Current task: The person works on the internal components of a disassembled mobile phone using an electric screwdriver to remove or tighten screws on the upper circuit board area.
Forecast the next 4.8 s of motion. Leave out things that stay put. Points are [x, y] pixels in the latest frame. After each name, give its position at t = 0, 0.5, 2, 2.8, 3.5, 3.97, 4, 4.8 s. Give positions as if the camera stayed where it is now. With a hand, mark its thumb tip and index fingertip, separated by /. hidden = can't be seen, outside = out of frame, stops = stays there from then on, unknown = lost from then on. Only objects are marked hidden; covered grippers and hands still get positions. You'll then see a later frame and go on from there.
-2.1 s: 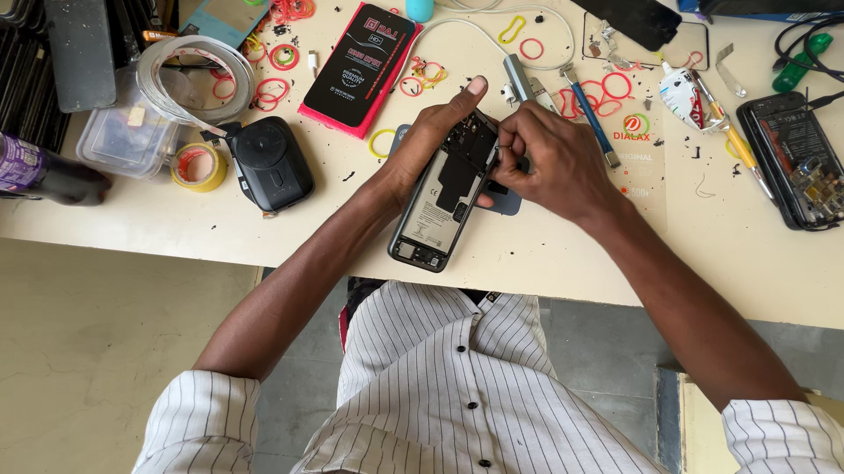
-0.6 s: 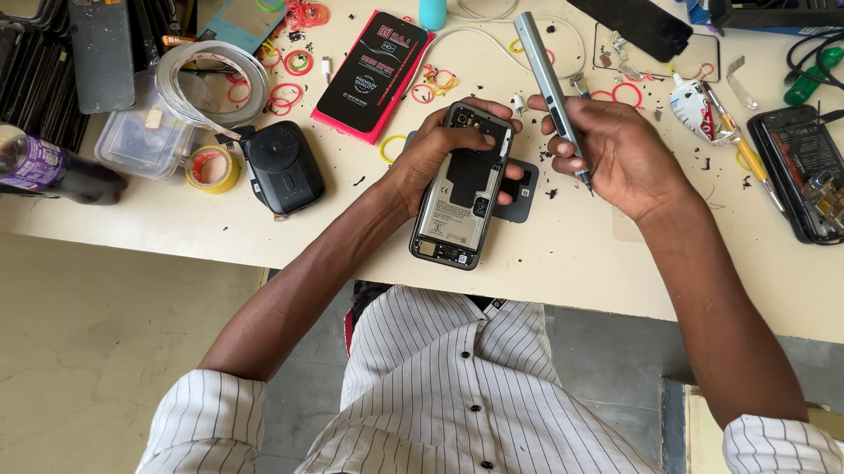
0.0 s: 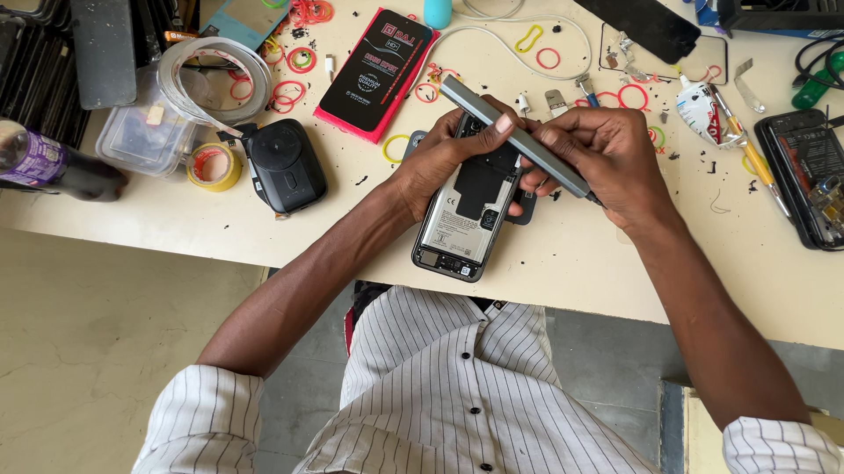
gray electric screwdriver: [517, 137] [515, 132] [588, 68] [637, 63] [606, 87] [612, 86] [613, 86] [630, 77]
left hand: [512, 124]/[520, 127] [500, 113]/[515, 118] [511, 155]/[524, 112] [496, 161]/[507, 119] [487, 175]/[503, 122] [446, 79]/[503, 127] [442, 78]/[503, 127] [454, 99]/[500, 126]
right hand: [546, 132]/[531, 133] [630, 93]/[626, 51] [592, 61]/[582, 50] [597, 81]/[609, 62] [546, 110]/[573, 94] [552, 108]/[575, 95] [552, 107]/[575, 94] [571, 96]/[592, 81]

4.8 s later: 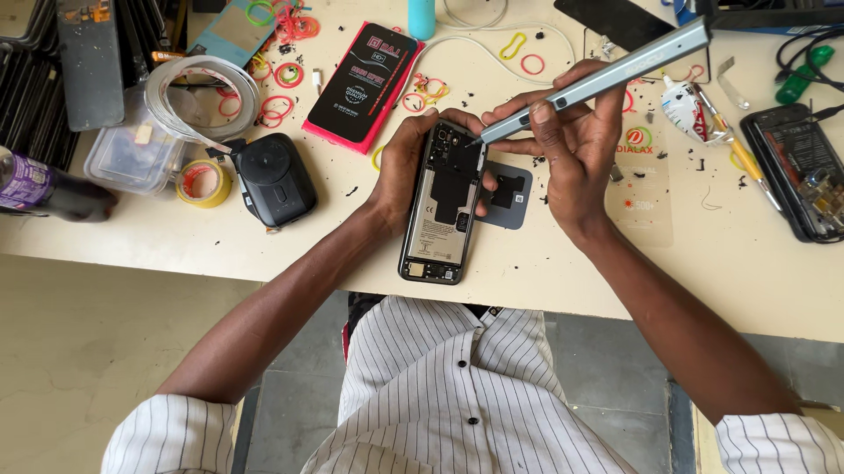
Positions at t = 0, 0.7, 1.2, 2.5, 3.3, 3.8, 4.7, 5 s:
gray electric screwdriver: [593, 83] [586, 91] [585, 91] [524, 124] stops
left hand: [430, 110]/[477, 134] [431, 111]/[473, 139] [432, 111]/[474, 137] [434, 114]/[480, 124] [444, 116]/[479, 107] [443, 117]/[479, 103] [448, 118]/[483, 98] [450, 120]/[483, 98]
right hand: [541, 103]/[561, 87] [536, 111]/[556, 97] [534, 112]/[557, 98] [480, 149]/[479, 133] [482, 162]/[487, 155] stops

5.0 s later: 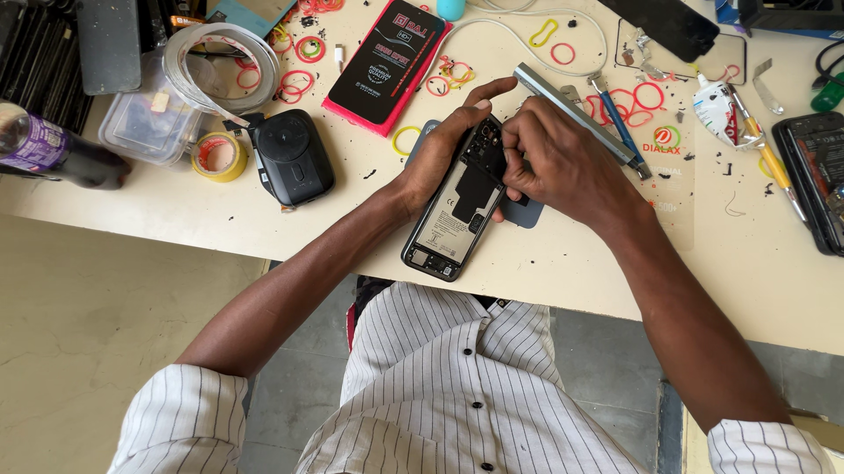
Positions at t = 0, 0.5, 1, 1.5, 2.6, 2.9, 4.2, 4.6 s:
opened phone with exposed battery: [458, 199] [454, 175] [461, 165] [467, 174] stops
gray electric screwdriver: [576, 115] [576, 115] [567, 114] [591, 83] [614, 88] [607, 98] [622, 96] [622, 96]
left hand: [482, 104]/[516, 83] [434, 74]/[482, 63] [435, 65]/[498, 86] [467, 91]/[508, 90] [492, 166]/[498, 99] [490, 172]/[507, 100] stops
right hand: [506, 152]/[520, 143] [525, 177]/[529, 164] [561, 122]/[579, 82] [591, 89]/[588, 78] [570, 104]/[587, 82] [554, 115]/[575, 103] [563, 117]/[583, 101] [564, 116]/[583, 102]

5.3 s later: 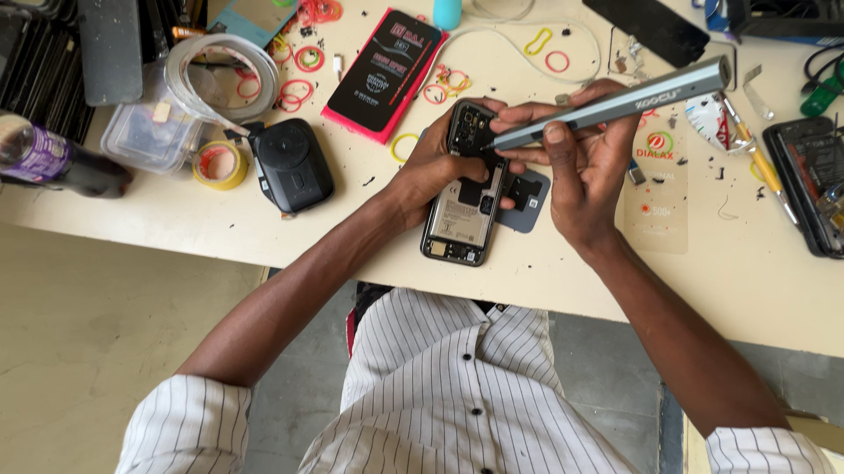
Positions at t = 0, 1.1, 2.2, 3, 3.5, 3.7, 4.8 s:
opened phone with exposed battery: [467, 184] [470, 183] [472, 188] [468, 195] [441, 149] [433, 143] [454, 163]
gray electric screwdriver: [611, 105] [555, 103] [530, 99] [530, 99] [530, 99] [530, 99] [557, 119]
left hand: [486, 177]/[501, 111] [487, 178]/[506, 108] [486, 187]/[500, 102] [483, 186]/[502, 111] [424, 131]/[447, 54] [416, 125]/[425, 51] [443, 92]/[472, 78]
right hand: [555, 122]/[575, 107] [548, 123]/[562, 111] [497, 166]/[499, 147] [496, 156]/[507, 149] [523, 182]/[525, 165] [515, 172]/[511, 161] [552, 132]/[561, 113]

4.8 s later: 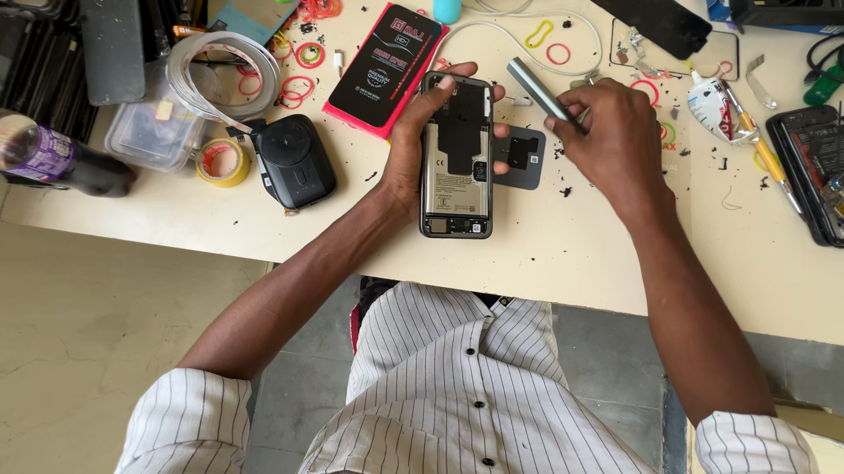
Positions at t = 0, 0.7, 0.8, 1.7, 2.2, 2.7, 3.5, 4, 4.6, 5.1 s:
opened phone with exposed battery: [456, 155] [458, 164] [458, 162] [465, 185] [466, 187] [461, 187] [459, 183] stops
gray electric screwdriver: [559, 109] [556, 74] [558, 71] [641, 74] [645, 75] [635, 81] [643, 74] [635, 79] stops
left hand: [444, 84]/[474, 69] [439, 80]/[491, 77] [436, 79]/[488, 77] [463, 95]/[504, 106] [468, 99]/[511, 113] [461, 97]/[507, 109] [459, 90]/[497, 106] [458, 88]/[494, 104] [460, 85]/[500, 111] [458, 89]/[498, 111]
right hand: [555, 124]/[563, 104] [565, 84]/[536, 69] [568, 87]/[537, 63] [584, 89]/[616, 66] [581, 91]/[613, 69] [576, 93]/[605, 78] [572, 89]/[601, 64] [569, 88]/[595, 74] [573, 90]/[599, 78] [573, 92]/[600, 81]

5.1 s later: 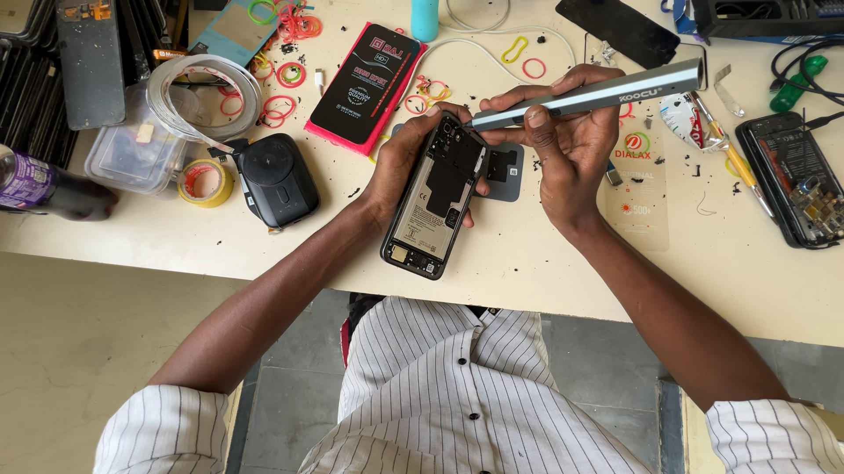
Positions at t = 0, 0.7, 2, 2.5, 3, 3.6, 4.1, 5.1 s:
opened phone with exposed battery: [433, 195] [433, 196] [435, 196] [435, 197] [434, 201] [435, 205] [435, 206] [407, 163]
gray electric screwdriver: [587, 96] [581, 102] [589, 94] [537, 100] [497, 82] stops
left hand: [430, 106]/[471, 124] [428, 107]/[470, 126] [428, 102]/[471, 124] [430, 102]/[472, 127] [426, 100]/[481, 110] [429, 104]/[485, 106] [434, 112]/[482, 105] [376, 80]/[431, 73]
right hand: [536, 105]/[561, 94] [530, 109]/[557, 98] [536, 104]/[564, 87] [527, 119]/[543, 110] [468, 142]/[467, 126] [466, 146]/[473, 136] [474, 140]/[487, 133] [498, 155]/[502, 144]

